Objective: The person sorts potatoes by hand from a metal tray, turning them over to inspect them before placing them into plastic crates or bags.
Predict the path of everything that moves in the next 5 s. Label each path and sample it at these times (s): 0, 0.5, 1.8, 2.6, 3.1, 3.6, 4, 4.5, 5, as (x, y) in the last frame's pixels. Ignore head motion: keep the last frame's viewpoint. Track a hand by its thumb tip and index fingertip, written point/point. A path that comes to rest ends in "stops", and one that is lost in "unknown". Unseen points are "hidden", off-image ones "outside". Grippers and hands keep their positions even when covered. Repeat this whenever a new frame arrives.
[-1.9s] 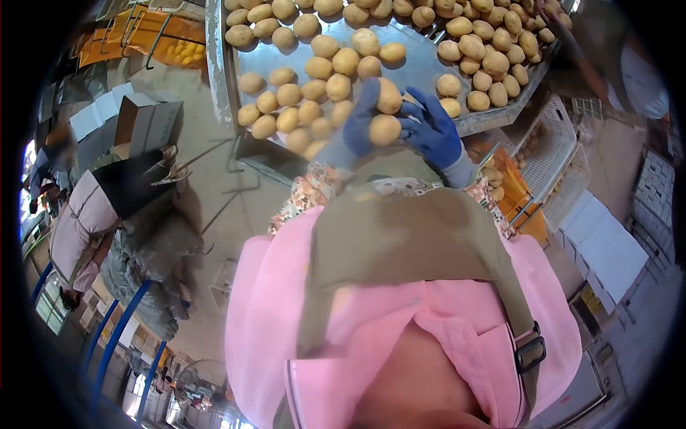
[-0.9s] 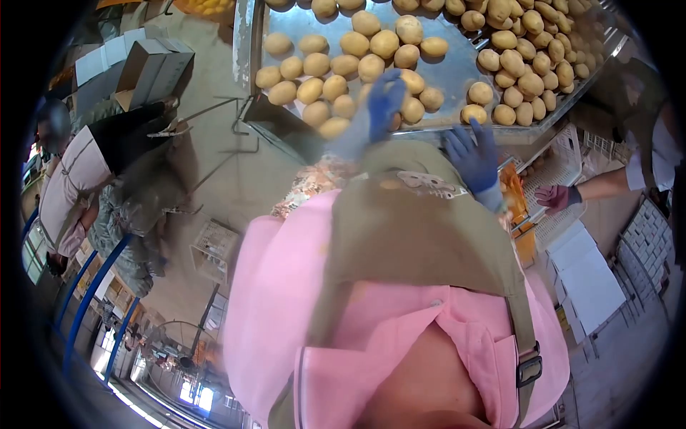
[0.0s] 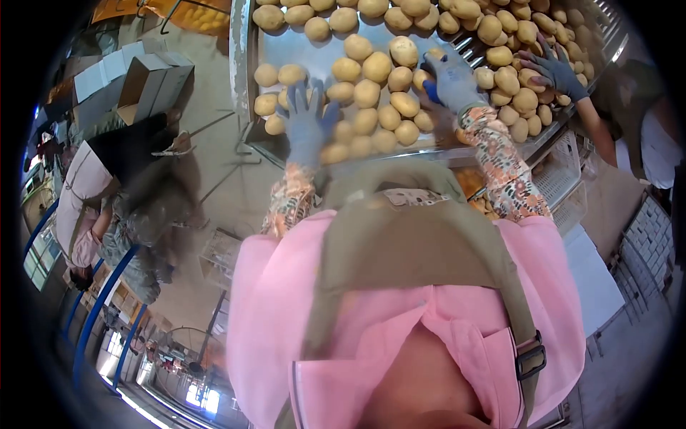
round yellow potato: (435, 56) (447, 84) hidden hidden hidden hidden hidden hidden hidden
small yellow potato: (423, 80) (439, 102) hidden hidden hidden hidden hidden hidden hidden
large oval potato: hidden hidden hidden hidden hidden hidden (299, 109) (341, 121) (378, 116)
round yellow potato: hidden hidden hidden hidden hidden hidden hidden (347, 154) (389, 136)
left hand: (337, 108)/(315, 83) (307, 156)/(280, 145) (354, 122)/(338, 94) (349, 137)/(352, 118) (355, 126)/(359, 109) (302, 126)/(282, 109) (313, 117)/(287, 99) (299, 121)/(339, 95) (372, 121)/(374, 97)
right hand: (426, 80)/(427, 55) (435, 115)/(447, 92) (486, 146)/(488, 135) (398, 141)/(393, 119) (442, 115)/(447, 100) (348, 143)/(342, 131) (405, 114)/(403, 106) (380, 133)/(361, 115) (376, 152)/(394, 107)

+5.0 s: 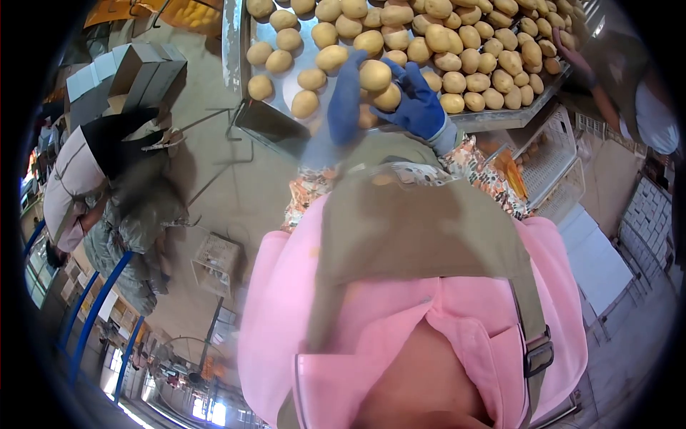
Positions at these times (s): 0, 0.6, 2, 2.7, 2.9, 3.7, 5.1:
large oval potato: (374, 75) (432, 63) hidden hidden hidden hidden hidden
round yellow potato: (386, 97) (417, 89) hidden hidden hidden hidden hidden
large oval potato: hidden hidden hidden (333, 83) (331, 85) (359, 89) hidden
oval yellow potato: hidden hidden hidden hidden hidden (434, 74) (500, 152)
left hand: (369, 75)/(370, 54) (347, 120)/(337, 101) (363, 83)/(354, 72) (316, 70)/(339, 59) (319, 78)/(340, 57) (357, 91)/(357, 67) (401, 90)/(406, 71)
right hand: (374, 114)/(389, 68) (463, 70)/(421, 53) (380, 96)/(384, 78) (444, 61)/(465, 43) (437, 62)/(464, 47) (433, 84)/(421, 68) (509, 138)/(503, 129)

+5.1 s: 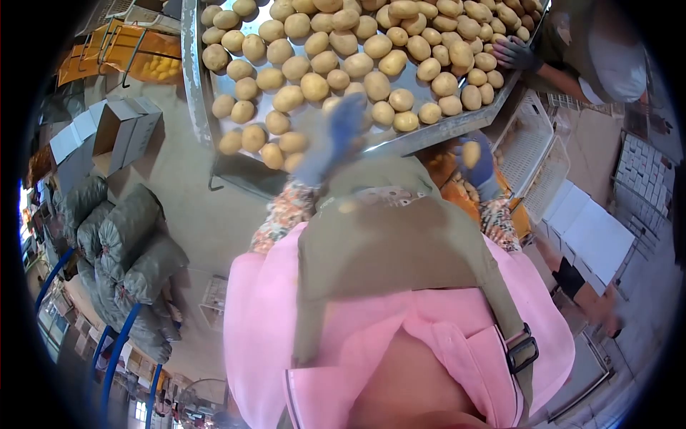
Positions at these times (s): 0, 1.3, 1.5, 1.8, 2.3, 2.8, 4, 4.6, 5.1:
round pale potato: hidden (385, 22) (406, 34) (455, 68) hidden hidden hidden hidden hidden
left hand: (357, 121)/(359, 101) (313, 119)/(291, 98) (333, 91)/(321, 71) (377, 78)/(370, 62) (375, 123)/(369, 101) (366, 121)/(365, 100) (324, 159)/(313, 132) (299, 139)/(273, 121) (305, 157)/(281, 133)
right hand: (476, 138)/(469, 131) (380, 32)/(384, 10) (372, 31)/(374, 17) (448, 66)/(451, 54) (479, 57)/(488, 57) (491, 71)/(481, 66) (340, 143)/(331, 131) (324, 153)/(314, 145) (337, 53)/(326, 32)

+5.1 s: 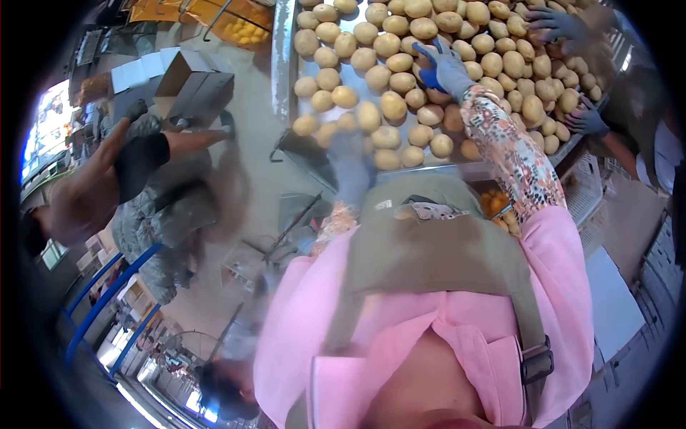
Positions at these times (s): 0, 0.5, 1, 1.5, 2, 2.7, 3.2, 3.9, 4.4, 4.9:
left hand: (372, 157)/(356, 129) (372, 155)/(358, 128) (544, 194)/(535, 153) (618, 276)/(622, 246) (545, 331)/(547, 307) (524, 337)/(534, 311) (424, 315)/(428, 282) (473, 318)/(487, 283) (526, 287)/(541, 247) (350, 170)/(324, 160)
right hand: (427, 69)/(421, 46) (500, 164)/(511, 152) (507, 138)/(517, 124) (495, 133)/(501, 116) (469, 144)/(474, 122) (470, 141)/(474, 123) (470, 139)/(474, 121) (467, 147)/(474, 128) (468, 142)/(472, 123) (440, 148)/(434, 134)

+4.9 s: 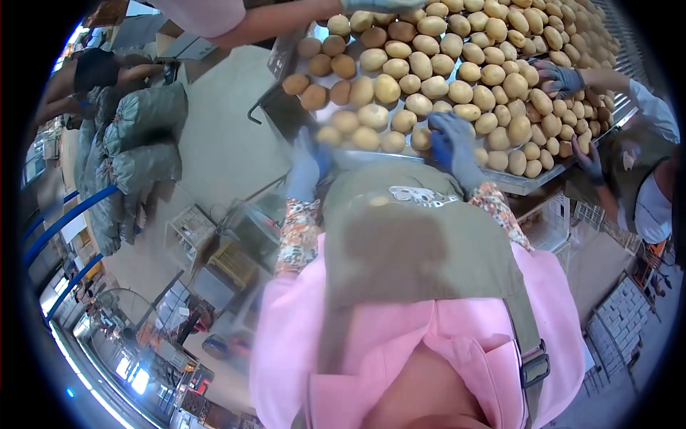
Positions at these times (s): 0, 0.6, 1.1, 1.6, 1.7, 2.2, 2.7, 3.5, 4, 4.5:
left hand: (331, 140)/(306, 124) (312, 135)/(295, 123) (329, 135)/(317, 115) (358, 119)/(342, 94) (339, 133)/(322, 109) (360, 101)/(340, 77) (342, 127)/(323, 105) (371, 116)/(358, 91) (336, 128)/(318, 106) (391, 86)/(370, 58)
right hand: (431, 137)/(428, 122) (404, 142)/(396, 134) (431, 140)/(426, 123) (394, 140)/(381, 132) (416, 130)/(406, 117) (365, 136)/(356, 127) (375, 134)/(356, 124) (397, 135)/(384, 123) (445, 123)/(440, 113) (431, 123)/(424, 105)

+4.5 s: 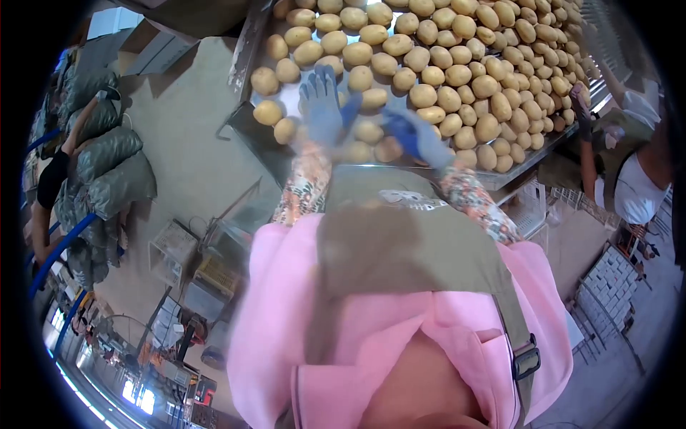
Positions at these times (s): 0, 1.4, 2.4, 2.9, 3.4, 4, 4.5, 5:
left hand: (352, 97)/(330, 69) (371, 150)/(373, 122) (343, 142)/(330, 118) (349, 136)/(333, 114) (343, 134)/(330, 113) (332, 140)/(311, 120) (342, 146)/(325, 110) (353, 135)/(338, 108)
right hand: (395, 133)/(387, 115) (432, 166)/(429, 147) (481, 194)/(490, 190) (450, 120)/(448, 110) (366, 107)/(375, 86) (435, 150)/(437, 130) (424, 138)/(425, 118) (367, 122)/(358, 103)

